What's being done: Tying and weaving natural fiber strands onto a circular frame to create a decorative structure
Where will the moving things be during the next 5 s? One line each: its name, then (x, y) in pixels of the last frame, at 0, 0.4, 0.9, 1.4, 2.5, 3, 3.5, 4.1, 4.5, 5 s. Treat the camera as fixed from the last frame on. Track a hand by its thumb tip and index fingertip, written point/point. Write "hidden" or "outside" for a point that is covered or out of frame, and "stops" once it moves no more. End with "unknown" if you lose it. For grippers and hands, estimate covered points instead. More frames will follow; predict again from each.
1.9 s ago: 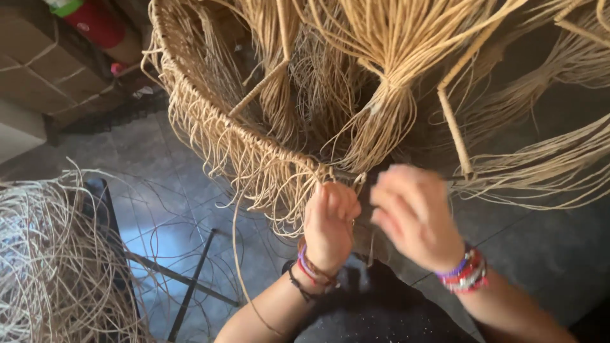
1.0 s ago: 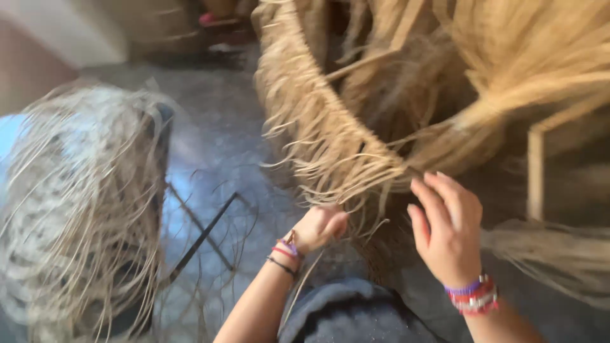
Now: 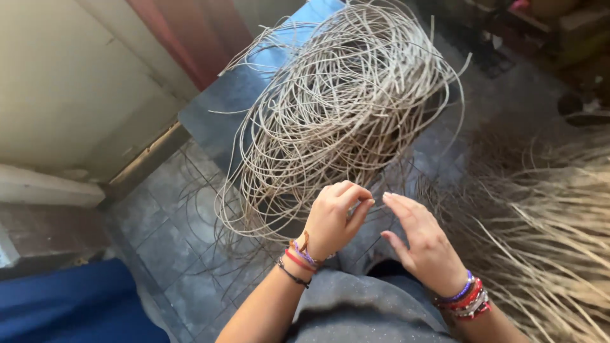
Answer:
tan fiber strand: hidden hidden hidden (404, 113) (455, 219) (487, 209) (486, 262) outside outside outside
left hand: (371, 202)/(369, 202) (367, 151)/(364, 151) (379, 142)/(379, 144) (369, 124)/(399, 127) (420, 240)/(442, 247) (452, 275)/(462, 289) outside outside outside outside
right hand: (385, 233)/(385, 200) (380, 152)/(382, 127) (383, 134)/(382, 118) (377, 155)/(374, 155) (456, 254)/(435, 258) (494, 268)/(484, 240) outside/(509, 318) outside outside outside

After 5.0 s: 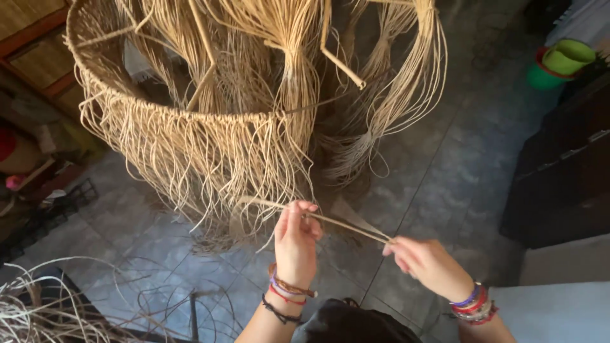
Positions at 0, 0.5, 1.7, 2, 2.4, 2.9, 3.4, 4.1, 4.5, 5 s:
tan fiber strand: (348, 226) (376, 207) (366, 219) (371, 225) (373, 221) (381, 213) (388, 221) (386, 212) (376, 211) (346, 184)
left hand: (297, 207)/(311, 209) (381, 252)/(389, 239) (339, 200)/(361, 210) (354, 210)/(372, 203) (349, 203)/(361, 213) (344, 223)/(348, 216) (388, 240)/(370, 208) (361, 237)/(359, 233) (389, 224)/(369, 207) (361, 192)/(348, 180)
right hand: (396, 252)/(387, 259) (398, 220)/(384, 233) (390, 226)/(376, 242) (383, 231)/(372, 247) (392, 229)/(388, 231) (412, 217)/(406, 220) (387, 228)/(387, 231) (404, 206)/(413, 214) (379, 216)/(386, 219) (357, 194)/(357, 199)

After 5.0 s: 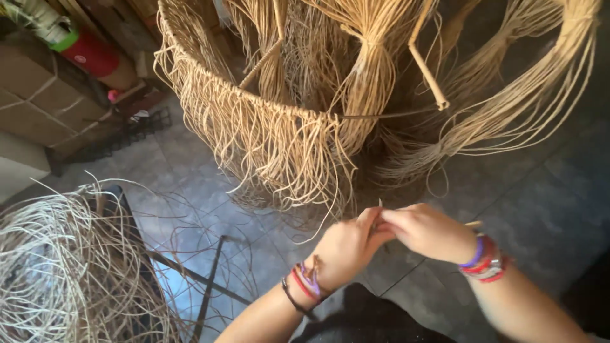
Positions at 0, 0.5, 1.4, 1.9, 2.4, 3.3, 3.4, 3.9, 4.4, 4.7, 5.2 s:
tan fiber strand: (379, 217) (370, 188) (397, 151) (369, 128) (399, 141) (397, 129) (399, 137) (397, 146) (394, 150) (392, 150) (387, 146)
left hand: (390, 237)/(383, 215) (330, 185)/(331, 191) (346, 164)/(344, 147) (381, 148)/(365, 128) (414, 173)/(405, 171) (403, 149)/(401, 145) (402, 159)/(396, 160) (400, 167)/(406, 162) (398, 189)/(403, 203) (398, 180)/(397, 185) (396, 173)/(398, 180)
right hand: (388, 231)/(387, 235) (422, 196)/(416, 203) (430, 142)/(421, 139) (378, 118)/(375, 115) (413, 175)/(394, 159) (409, 147)/(402, 150) (406, 148)/(404, 146) (411, 148)/(405, 145) (405, 149)/(399, 147) (401, 153)/(396, 151) (399, 150)/(394, 148)

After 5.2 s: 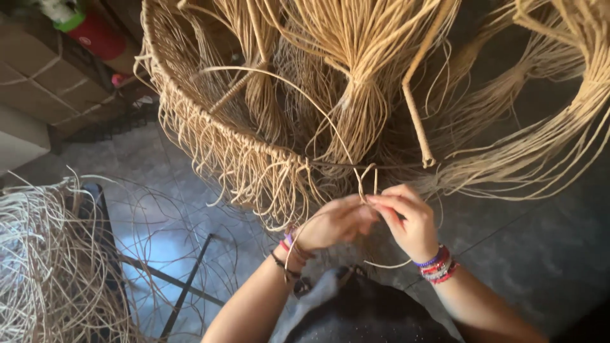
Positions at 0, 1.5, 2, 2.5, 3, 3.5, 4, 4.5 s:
tan fiber strand: (365, 193) (360, 197) (357, 198) (335, 189) (339, 186) (322, 177) (325, 186) (317, 177)
left hand: (371, 223)/(374, 229) (346, 236)/(338, 236) (339, 245)/(331, 243) (306, 201)/(330, 207) (287, 123)/(298, 152) (284, 110)/(292, 148) (276, 103)/(292, 138) (290, 194)/(311, 219)
right hand: (375, 202)/(370, 199) (368, 200)/(370, 201) (360, 203)/(365, 202) (343, 206)/(341, 222) (356, 209)/(371, 228) (332, 187)/(339, 211) (339, 206)/(352, 225) (330, 223)/(321, 204)

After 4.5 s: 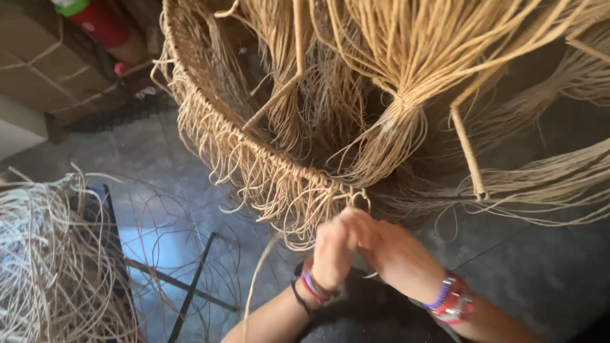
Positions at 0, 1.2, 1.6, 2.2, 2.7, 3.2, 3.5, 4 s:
tan fiber strand: (356, 202) (324, 275) hidden hidden hidden hidden hidden hidden
left hand: (337, 228)/(355, 252) (287, 315)/(306, 298) outside/(193, 341) outside outside outside outside outside
right hand: (363, 248)/(354, 227) (340, 268)/(326, 249) outside/(203, 341) outside outside outside outside outside

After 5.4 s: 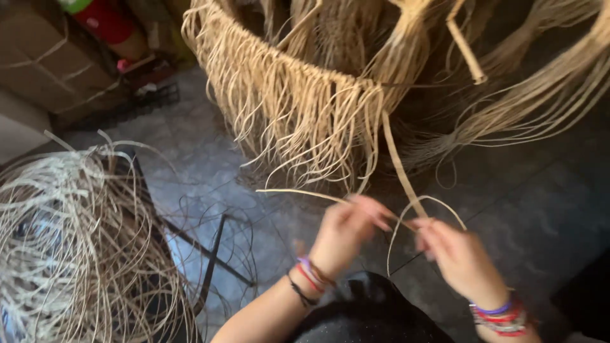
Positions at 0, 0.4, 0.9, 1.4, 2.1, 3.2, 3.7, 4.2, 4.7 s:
tan fiber strand: (405, 224) (423, 221) (421, 221) (415, 225) (410, 239) (424, 230) (437, 229) (420, 208) (413, 219)
left hand: (369, 204)/(379, 211) (406, 214)/(418, 227) (368, 191)/(381, 199) (376, 201)/(391, 208) (356, 180)/(383, 182) (428, 246)/(436, 219) (360, 223)/(374, 198) (358, 212)/(357, 202) (353, 222)/(344, 225)
right hand: (427, 232)/(412, 231) (441, 241)/(426, 245) (450, 236)/(427, 238) (438, 243)/(421, 247) (432, 253)/(411, 261) (424, 239)/(421, 240) (478, 245)/(471, 248) (472, 232)/(466, 237) (453, 225)/(447, 225)

